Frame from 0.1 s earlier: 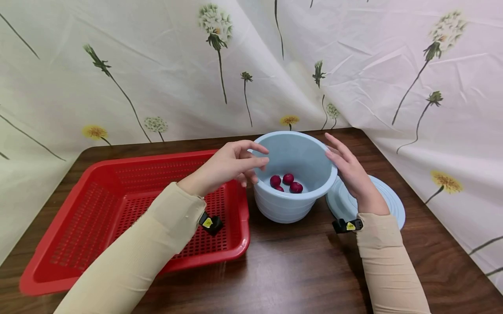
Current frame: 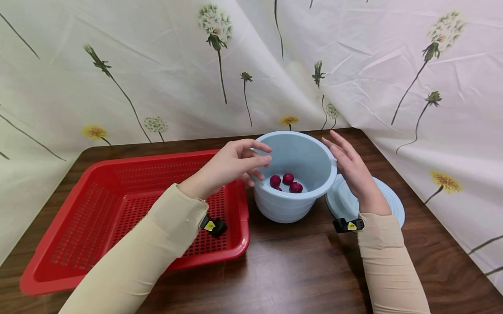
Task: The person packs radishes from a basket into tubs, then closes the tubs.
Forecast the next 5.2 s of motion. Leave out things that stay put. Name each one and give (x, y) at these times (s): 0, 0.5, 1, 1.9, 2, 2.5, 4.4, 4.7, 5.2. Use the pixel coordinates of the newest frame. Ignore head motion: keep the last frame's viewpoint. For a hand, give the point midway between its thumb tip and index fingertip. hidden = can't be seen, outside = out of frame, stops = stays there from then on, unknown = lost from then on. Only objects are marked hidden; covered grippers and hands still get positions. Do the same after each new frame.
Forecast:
light blue tub lid: (366, 203) (366, 203) (366, 203) (366, 203) (366, 203) (366, 203) (365, 196) (372, 194) (384, 187)
left hand: (261, 157) (306, 180) (339, 197) (338, 206) (338, 205) (338, 202) (335, 203) (341, 204) (355, 203)
right hand: (319, 138) (363, 122) (414, 122) (402, 161) (397, 167) (379, 176) unknown

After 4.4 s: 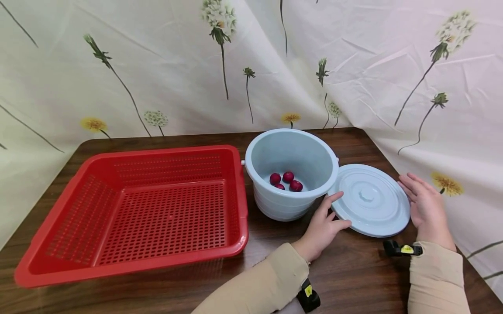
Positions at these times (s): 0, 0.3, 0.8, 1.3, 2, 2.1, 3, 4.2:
light blue tub lid: (368, 199) (375, 196) (388, 190) (388, 181) (342, 163) (337, 161) (292, 154) (294, 162)
left hand: (336, 205) (343, 206) (358, 206) (365, 207) (300, 165) (292, 160) (248, 140) (255, 149)

